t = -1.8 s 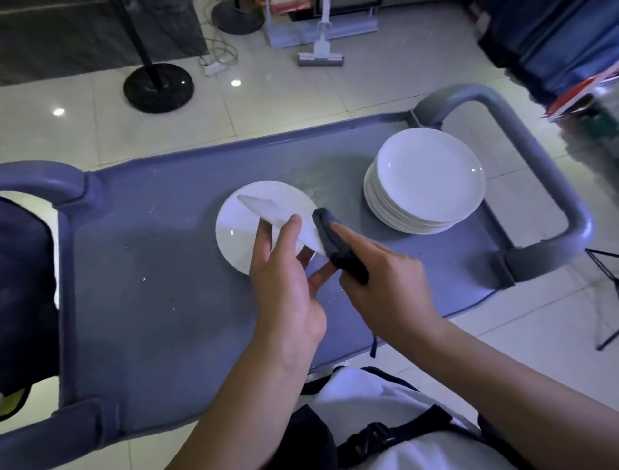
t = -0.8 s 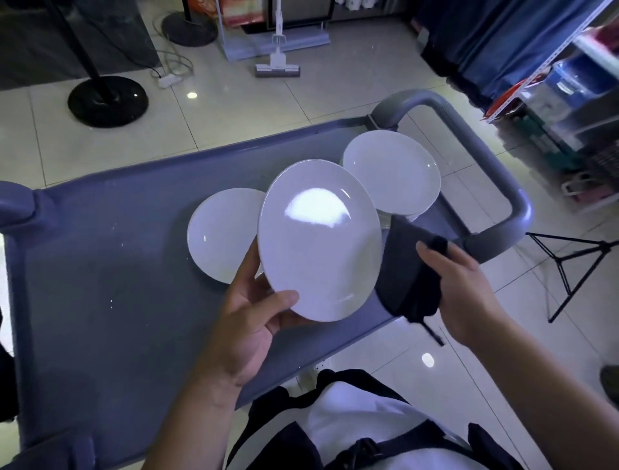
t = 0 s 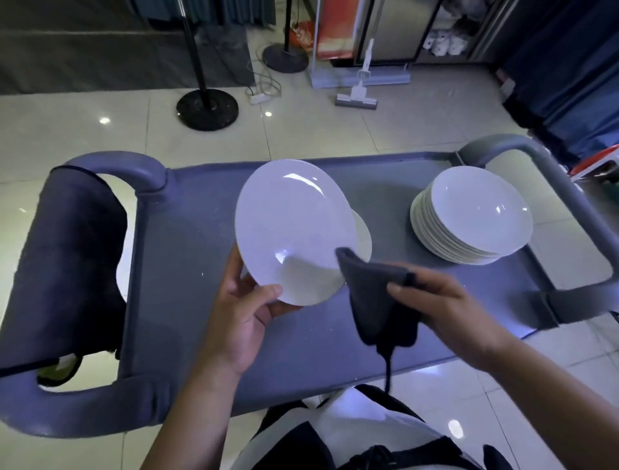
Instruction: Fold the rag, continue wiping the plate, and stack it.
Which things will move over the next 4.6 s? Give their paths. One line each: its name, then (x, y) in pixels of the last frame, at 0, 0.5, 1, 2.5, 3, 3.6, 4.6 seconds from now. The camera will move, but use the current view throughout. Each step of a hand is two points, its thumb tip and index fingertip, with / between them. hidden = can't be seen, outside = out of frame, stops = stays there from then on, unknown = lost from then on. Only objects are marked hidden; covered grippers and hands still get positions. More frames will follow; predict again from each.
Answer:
white round plate: (295, 233) (338, 251) (308, 240) (477, 259) (488, 207) (479, 210) (486, 209)
white round plate: (360, 239) (360, 239) (360, 239) (360, 239) (360, 239) (360, 239) (318, 225)
dark gray folded rag: (379, 300) (356, 217) (329, 298) (435, 345) stops
left hand: (281, 290)/(270, 237) (315, 308)/(309, 235) (287, 287)/(277, 240) (444, 270)/(435, 239) (457, 214)/(466, 196) (453, 217)/(440, 190) (292, 251)/(296, 243)
right hand: (390, 290)/(368, 271) (353, 191)/(340, 174) (336, 333)/(310, 315) (568, 254)/(547, 244) (542, 208)/(546, 191) (516, 228)/(513, 209) (370, 249)/(365, 245)

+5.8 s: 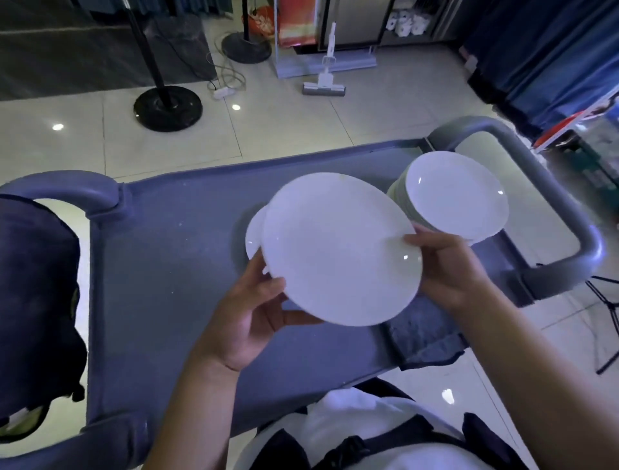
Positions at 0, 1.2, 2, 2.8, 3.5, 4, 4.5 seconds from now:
white round plate: (341, 249) (353, 283) (390, 277) (380, 276) (473, 294) (457, 304) (394, 313)
dark gray folded rag: (426, 334) (429, 328) (361, 280) (381, 338) (451, 212) (449, 316) (464, 290)
left hand: (297, 279)/(298, 237) (343, 334)/(318, 288) (381, 321)/(356, 265) (372, 322)/(340, 268) (462, 338)/(438, 275) (442, 373)/(421, 303) (372, 389)/(356, 328)
right hand: (402, 245)/(381, 224) (431, 320)/(408, 310) (373, 289)/(354, 259) (421, 337)/(401, 356) (442, 246)/(436, 204) (479, 388)/(455, 362) (475, 275)/(460, 271)

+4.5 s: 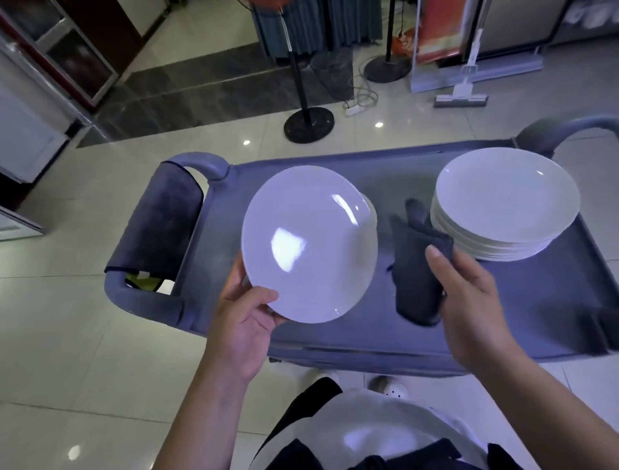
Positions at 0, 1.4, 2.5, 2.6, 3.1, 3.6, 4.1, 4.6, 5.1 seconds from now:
white round plate: (309, 244) (255, 229) (244, 245) (251, 242) (263, 241) (244, 251) (230, 234) (232, 242) (235, 224)
dark gray folded rag: (421, 266) (305, 272) (248, 291) (253, 290) (307, 300) (285, 215) (215, 217) (239, 264) (309, 315)
left hand: (278, 293)/(272, 242) (226, 262)/(239, 225) (234, 237)/(256, 221) (234, 232)/(257, 223) (222, 251)/(234, 233) (231, 278)/(241, 259) (232, 260)/(242, 236) (212, 244)/(246, 241) (213, 232)/(228, 218)
right hand: (425, 248)/(411, 242) (318, 253)/(309, 253) (254, 274)/(251, 255) (259, 272)/(266, 252) (311, 273)/(321, 269) (281, 213)/(280, 205) (211, 248)/(208, 221) (237, 305)/(226, 285) (323, 314)/(317, 292)

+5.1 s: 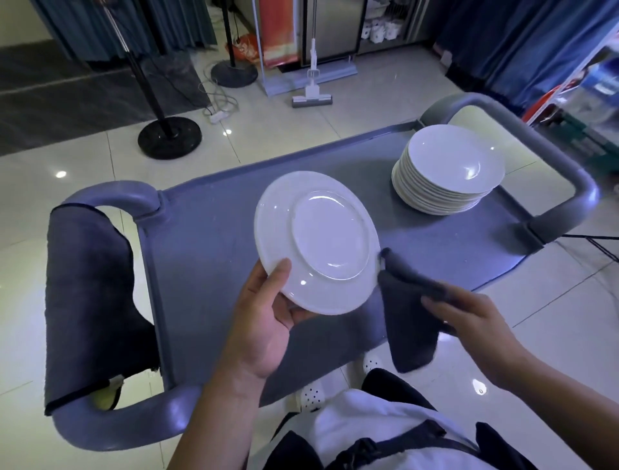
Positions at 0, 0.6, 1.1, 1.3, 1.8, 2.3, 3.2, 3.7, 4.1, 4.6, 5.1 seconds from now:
white round plate: (317, 242) (366, 266) (335, 234) (364, 228) (375, 191) (410, 209) (393, 151) (378, 195) (352, 202) (367, 225) (375, 242)
dark gray folded rag: (410, 308) (385, 215) (429, 272) (489, 193) (432, 164) (502, 124) (507, 132) (448, 218) (525, 244) (506, 256) (506, 256)
left hand: (290, 263)/(298, 240) (328, 274)/(342, 243) (306, 255)/(310, 229) (323, 250)/(339, 221) (355, 199)/(358, 178) (374, 200)/(376, 192) (404, 158)/(405, 157) (358, 187)/(370, 197) (329, 196)/(336, 195) (335, 214)/(352, 214) (325, 222)/(342, 223)
right hand: (422, 301)/(410, 282) (351, 264)/(343, 222) (433, 246)/(418, 247) (466, 195)/(455, 176) (394, 229)/(370, 197) (452, 147)/(446, 142) (433, 192)/(427, 152) (432, 279)/(406, 256) (495, 252)/(485, 237) (437, 300)/(432, 271) (422, 243)/(409, 235)

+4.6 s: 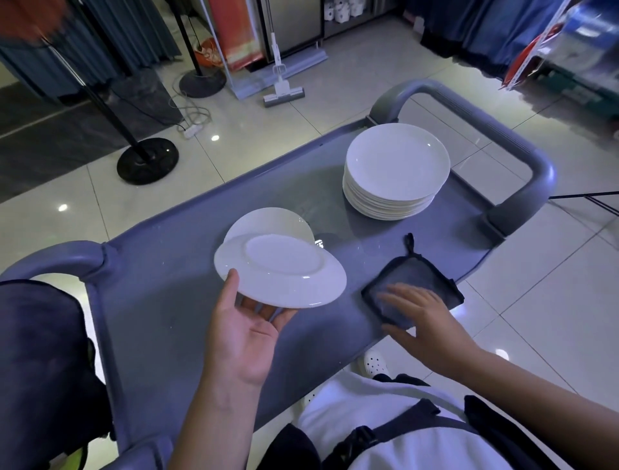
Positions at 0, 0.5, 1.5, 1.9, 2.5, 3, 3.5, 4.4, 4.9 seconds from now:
white round plate: (280, 270) (298, 282) (288, 311) (286, 309) (259, 290) (261, 291) (257, 307) (259, 279) (302, 253)
dark gray folded rag: (411, 291) (411, 291) (405, 289) (388, 263) (223, 300) (248, 268) (252, 279) (414, 283) (427, 282)
left hand: (242, 267)/(264, 260) (234, 274)/(256, 270) (251, 350)/(259, 299) (253, 354)/(249, 288) (238, 338)/(240, 290) (245, 337)/(233, 279) (249, 351)/(229, 292) (234, 322)/(220, 270) (281, 290)/(269, 240)
right hand: (381, 325)/(375, 293) (350, 274)/(335, 267) (415, 318)/(402, 295) (396, 242)/(396, 252) (244, 344)/(222, 310) (256, 303)/(236, 275) (250, 319)/(234, 283) (406, 271)/(394, 262) (412, 314)/(407, 289)

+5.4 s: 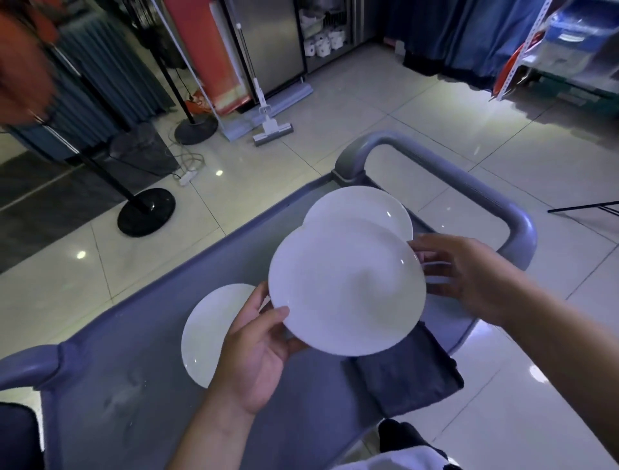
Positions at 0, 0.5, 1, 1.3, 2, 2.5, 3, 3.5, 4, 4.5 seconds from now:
white round plate: (347, 287) (356, 233) stops
white round plate: (221, 331) (221, 331) (221, 331) (221, 331) (239, 332) (208, 345) (244, 366) (252, 378) (234, 388) (228, 393)
dark gray folded rag: (408, 370) (408, 370) (408, 370) (408, 370) (408, 370) (408, 370) (408, 370) (400, 359) (413, 365) (412, 365)
left hand: (297, 311)/(299, 276) (313, 263)/(312, 236) (317, 261)/(312, 235) (293, 295)/(278, 277) (195, 381)/(192, 364) (217, 418)/(207, 417) (181, 449)/(188, 406) (215, 435)/(207, 392) (204, 441)/(195, 402) (199, 441)/(188, 403)
right hand: (409, 241)/(401, 250) (405, 210)/(403, 191) (389, 242)/(388, 201) (398, 257)/(394, 228) (265, 323)/(259, 318) (157, 345)/(147, 338) (262, 366)/(243, 351) (403, 375)/(387, 344) (394, 360)/(382, 352) (424, 368)/(409, 367)

